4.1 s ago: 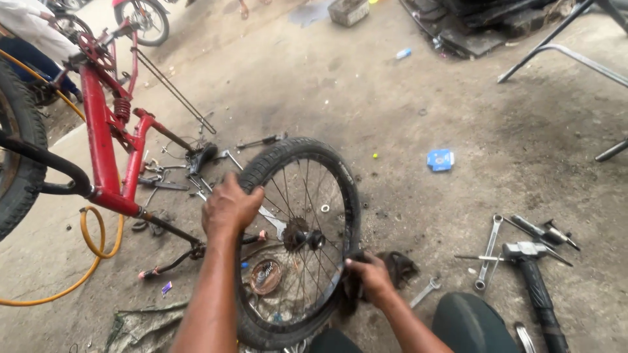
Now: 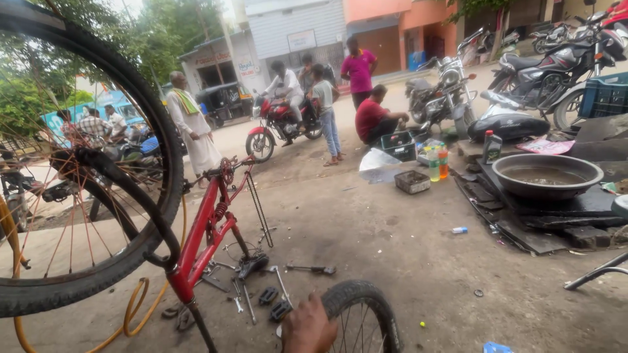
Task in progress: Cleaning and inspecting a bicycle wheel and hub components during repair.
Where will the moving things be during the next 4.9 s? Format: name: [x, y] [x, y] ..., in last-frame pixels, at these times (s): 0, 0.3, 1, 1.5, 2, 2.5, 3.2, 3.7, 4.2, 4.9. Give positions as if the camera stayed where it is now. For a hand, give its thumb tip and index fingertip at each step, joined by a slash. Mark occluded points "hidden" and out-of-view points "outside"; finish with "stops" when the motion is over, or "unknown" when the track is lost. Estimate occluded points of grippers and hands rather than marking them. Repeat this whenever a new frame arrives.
bicycle wheel with black tire and red sprocket: [348, 329] outside outside outside outside outside outside outside outside outside
left hand: [333, 322]/[309, 301] [328, 328]/[306, 310] [328, 320]/[307, 298] [332, 313]/[310, 291] [340, 317]/[319, 299] [340, 319]/[318, 299] [331, 323]/[312, 304] [335, 329]/[312, 314] [325, 331]/[296, 312] [318, 335]/[289, 317]

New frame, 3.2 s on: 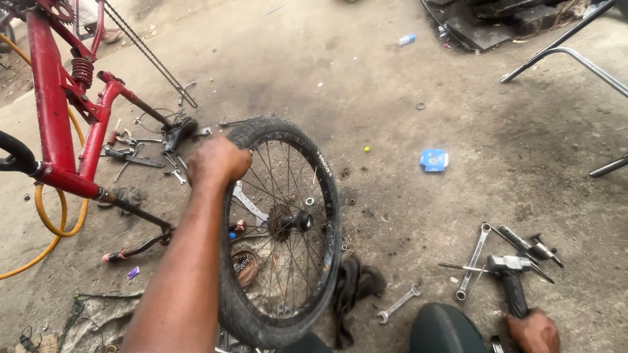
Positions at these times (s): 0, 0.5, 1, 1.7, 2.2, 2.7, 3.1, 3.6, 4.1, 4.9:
bicycle wheel with black tire and red sprocket: [281, 227] [284, 233] [276, 235] [274, 237] [270, 239] [276, 239] [271, 240] [280, 238] [284, 228] [295, 231]
hammer with black handle: [514, 291] [438, 261] [339, 276] [321, 280] [329, 264] [320, 271] [326, 257] [328, 291] [563, 323] outside
left hand: [236, 158]/[212, 145] [238, 164]/[212, 156] [227, 168]/[191, 158] [223, 174]/[187, 165] [221, 174]/[189, 167] [226, 174]/[192, 168] [221, 175]/[190, 172] [232, 168]/[197, 161] [238, 168]/[213, 161] [264, 175]/[234, 167]
right hand: [506, 313]/[529, 316] [451, 237]/[433, 243] [339, 270]/[341, 266] [325, 272]/[328, 270] [336, 256]/[336, 249] [328, 267]/[337, 248] [331, 255]/[333, 243] [337, 275]/[333, 275] [548, 294]/[552, 300] [405, 257]/[407, 252]

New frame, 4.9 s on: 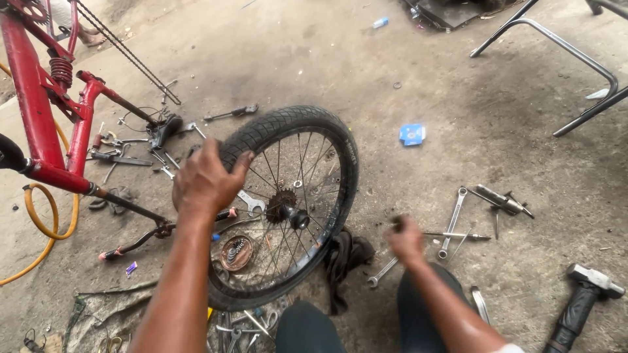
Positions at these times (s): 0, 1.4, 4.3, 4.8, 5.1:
bicycle wheel with black tire and red sprocket: [282, 208] [254, 265] [228, 100] [317, 170] [322, 135]
left hand: [247, 156]/[217, 151] [126, 299]/[131, 292] unknown
right hand: [391, 231]/[393, 227] [402, 212]/[384, 243] outside [454, 110]/[433, 127] [484, 51]/[459, 96]

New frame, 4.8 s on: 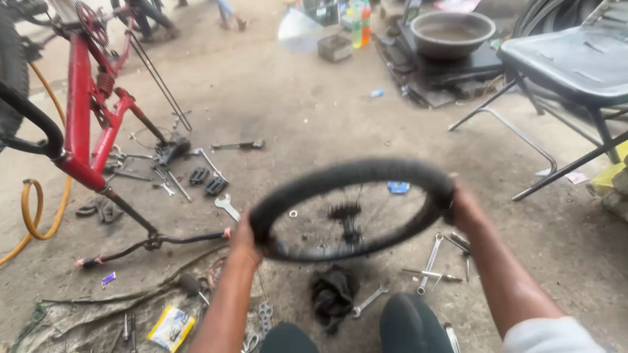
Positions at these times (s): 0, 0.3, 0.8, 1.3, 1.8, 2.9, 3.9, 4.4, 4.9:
bicycle wheel with black tire and red sprocket: [348, 211] [362, 182] [369, 240] [351, 232] [341, 209] [355, 161] [384, 187] [375, 187] [418, 224]
left hand: [243, 206]/[258, 210] [246, 192]/[265, 196] [271, 218]/[282, 225] [257, 259]/[241, 231] [189, 266]/[185, 238] [107, 219]/[143, 192] [131, 209]/[172, 200] [122, 231]/[169, 216] [263, 226]/[283, 222]
right hand: [457, 179]/[439, 190] [482, 141]/[464, 168] [458, 205]/[448, 220] [451, 236]/[454, 215] [476, 224]/[465, 199] [557, 193]/[512, 176] [590, 112]/[548, 132] [583, 121]/[546, 129] [558, 149]/[530, 147]

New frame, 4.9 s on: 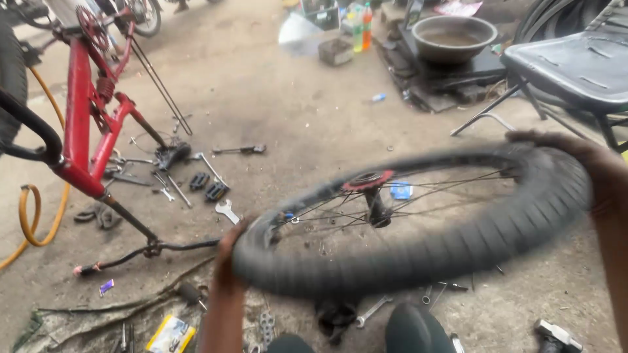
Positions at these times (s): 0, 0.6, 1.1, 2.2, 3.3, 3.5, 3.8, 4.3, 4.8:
bicycle wheel with black tire and red sprocket: [402, 218] [401, 209] [383, 204] [365, 225] [345, 143] [357, 229] [361, 268] [355, 260] [334, 233]
left hand: [249, 223]/[270, 219] [273, 212]/[291, 212] [277, 212]/[285, 215] [271, 236]/[273, 234] [226, 212]/[239, 207] [225, 223]/[238, 217] [233, 271]/[250, 262] [255, 249]/[274, 248] [215, 249]/[234, 238]
right hand: [536, 141]/[510, 141] [513, 159]/[496, 167] [485, 166]/[476, 178] [463, 233]/[451, 234] [469, 172]/[433, 168] [459, 185]/[423, 187] [457, 232]/[430, 240] [454, 237]/[434, 246] [457, 228]/[432, 227]

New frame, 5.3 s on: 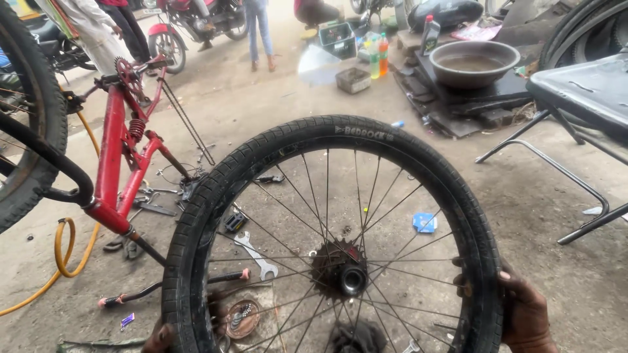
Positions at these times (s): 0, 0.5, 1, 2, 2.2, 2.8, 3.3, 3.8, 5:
bicycle wheel with black tire and red sprocket: [339, 267] [336, 267] [337, 268] [372, 248] [370, 254] [388, 245] [395, 245] [396, 245] [343, 250]
thin metal pick tool: hidden hidden hidden hidden outside [429, 293] [406, 269] [399, 267] [391, 269]
left hand: [173, 320]/[210, 288] [165, 324]/[209, 290] [170, 317]/[194, 292] [337, 240]/[312, 220] [337, 235]/[305, 216] [360, 196]/[334, 191] [373, 197]/[345, 189] [376, 197]/[349, 188] [306, 192]/[285, 200]
right hand: [502, 271]/[470, 254] [509, 272]/[475, 252] [502, 274]/[475, 251] [533, 351]/[528, 352] outside [444, 306]/[439, 297] [416, 273]/[412, 285] [401, 273]/[397, 270] [394, 280]/[391, 270]

